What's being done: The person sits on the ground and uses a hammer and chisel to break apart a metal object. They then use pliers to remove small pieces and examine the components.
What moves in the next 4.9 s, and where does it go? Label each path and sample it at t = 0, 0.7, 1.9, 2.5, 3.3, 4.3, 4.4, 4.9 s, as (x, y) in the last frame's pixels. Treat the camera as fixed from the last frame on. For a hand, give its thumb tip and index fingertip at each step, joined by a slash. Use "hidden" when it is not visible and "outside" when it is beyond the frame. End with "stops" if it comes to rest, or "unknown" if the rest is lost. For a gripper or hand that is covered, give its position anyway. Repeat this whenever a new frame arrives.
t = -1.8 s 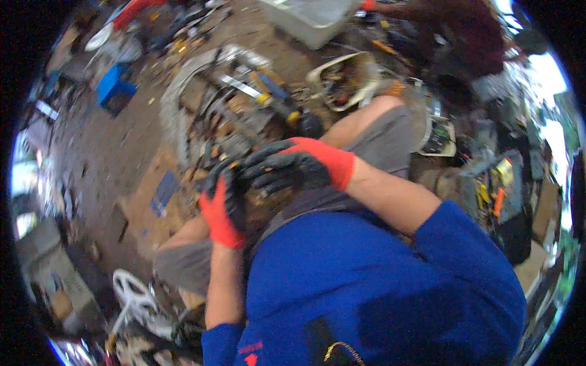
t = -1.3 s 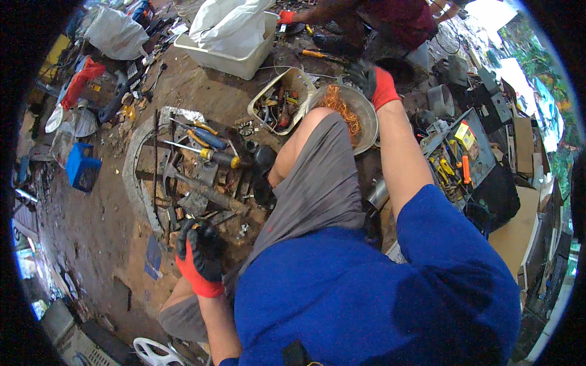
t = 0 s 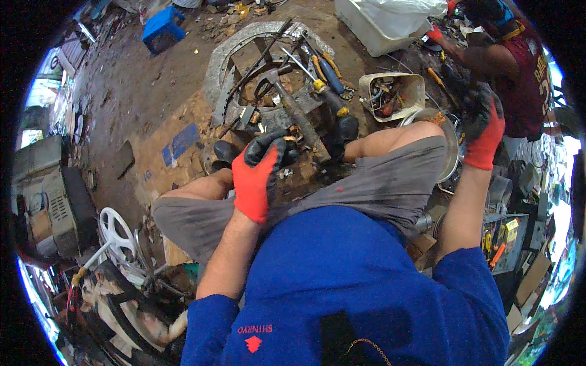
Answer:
small copper wire coil: (290, 139) (288, 151) (287, 154) (284, 151) hidden hidden hidden (297, 160)
left hand: (277, 146)/(280, 135) (276, 155)/(281, 143) (278, 163)/(277, 143) (276, 158)/(271, 140) (281, 165)/(278, 146) (283, 178)/(278, 155) (286, 182)/(283, 157) (288, 177)/(284, 156)
right hand: (476, 98)/(477, 89) (302, 158)/(294, 146) (297, 166)/(297, 148) (297, 158)/(292, 152) (296, 160)/(293, 150) (300, 165)/(296, 152) (300, 165)/(298, 153) (300, 168)/(294, 166)

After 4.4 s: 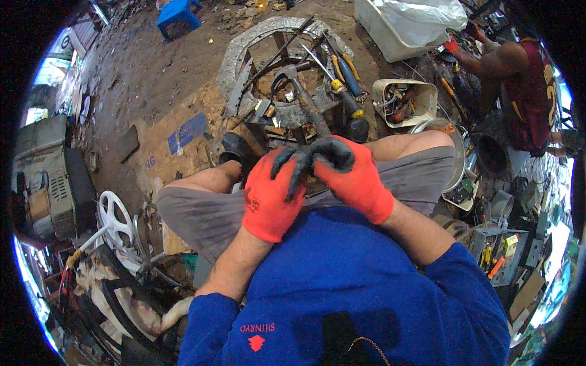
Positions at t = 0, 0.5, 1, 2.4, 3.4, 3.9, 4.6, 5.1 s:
small copper wire coil: hidden (312, 159) (309, 163) (301, 154) (299, 159) (307, 159) (302, 155) (300, 154)
left hand: (299, 179)/(298, 155) (302, 175)/(300, 154) (295, 173)/(297, 155) (296, 159)/(298, 149) (289, 162)/(288, 151) (294, 158)/(304, 157) (290, 151)/(298, 146) (287, 151)/(299, 145)
right hand: (314, 164)/(313, 152) (315, 167)/(309, 165) (321, 154)/(313, 159) (319, 149)/(313, 150) (305, 168)/(311, 143) (317, 160)/(313, 159) (327, 150)/(315, 147) (325, 159)/(319, 146)

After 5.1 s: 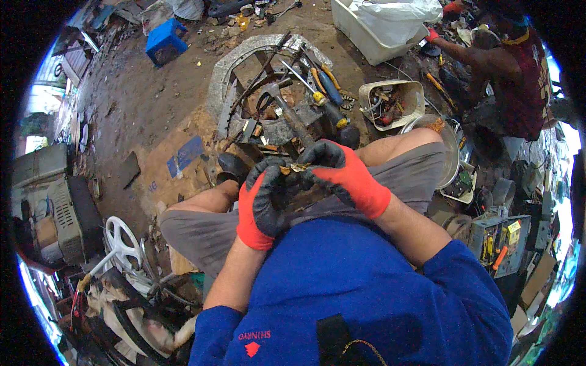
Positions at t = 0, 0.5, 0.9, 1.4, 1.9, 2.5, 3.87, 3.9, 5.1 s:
left hand: (273, 169)/(284, 162) (273, 170)/(280, 165) (276, 170)/(287, 163) (289, 179)/(289, 161) (285, 174)/(290, 163) (271, 171)/(278, 162) (289, 178)/(289, 161) (289, 178)/(288, 161) (276, 172)/(274, 164)
right hand: (310, 172)/(303, 160) (355, 102)/(354, 96) (306, 173)/(303, 157) (307, 177)/(303, 158) (304, 177)/(305, 159) (326, 138)/(323, 135) (305, 174)/(301, 164) (305, 174)/(300, 164) (288, 178)/(293, 153)

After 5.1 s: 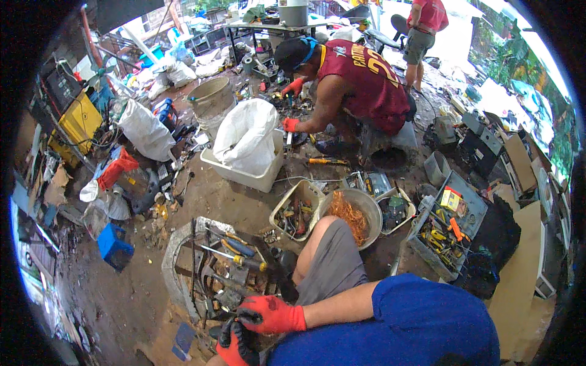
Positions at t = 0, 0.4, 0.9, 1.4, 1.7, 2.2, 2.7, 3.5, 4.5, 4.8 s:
left hand: (237, 327)/(234, 322) (236, 328)/(231, 323) (233, 326)/(237, 321) (235, 325)/(238, 319) (236, 324)/(239, 318) (234, 325)/(235, 318) (233, 324)/(233, 318) (241, 311)/(239, 307) (227, 311)/(229, 311) (239, 318)/(236, 319)
right hand: (247, 327)/(239, 310) (247, 326)/(242, 310) (249, 320)/(246, 318) (252, 318)/(248, 315) (249, 318)/(247, 315) (237, 264)/(236, 262) (254, 209)/(253, 205) (268, 257)/(267, 248) (369, 213)/(368, 202) (335, 164)/(335, 158)

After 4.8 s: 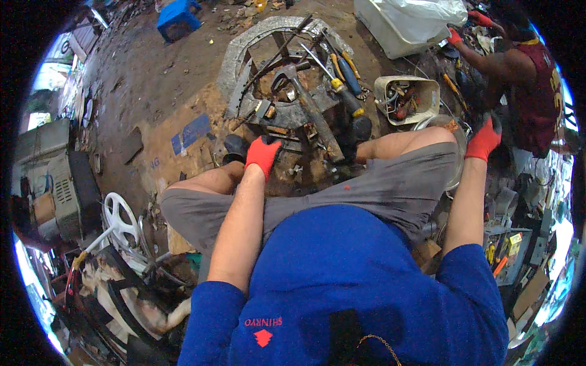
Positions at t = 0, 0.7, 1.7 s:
small metal transformer: (263, 109) (264, 100) (286, 130)
left hand: (279, 142)/(273, 140) (267, 122)/(270, 97) (290, 150)/(271, 120)
right hand: (488, 112)/(490, 109) (328, 133)/(334, 114) (305, 151)/(304, 119)

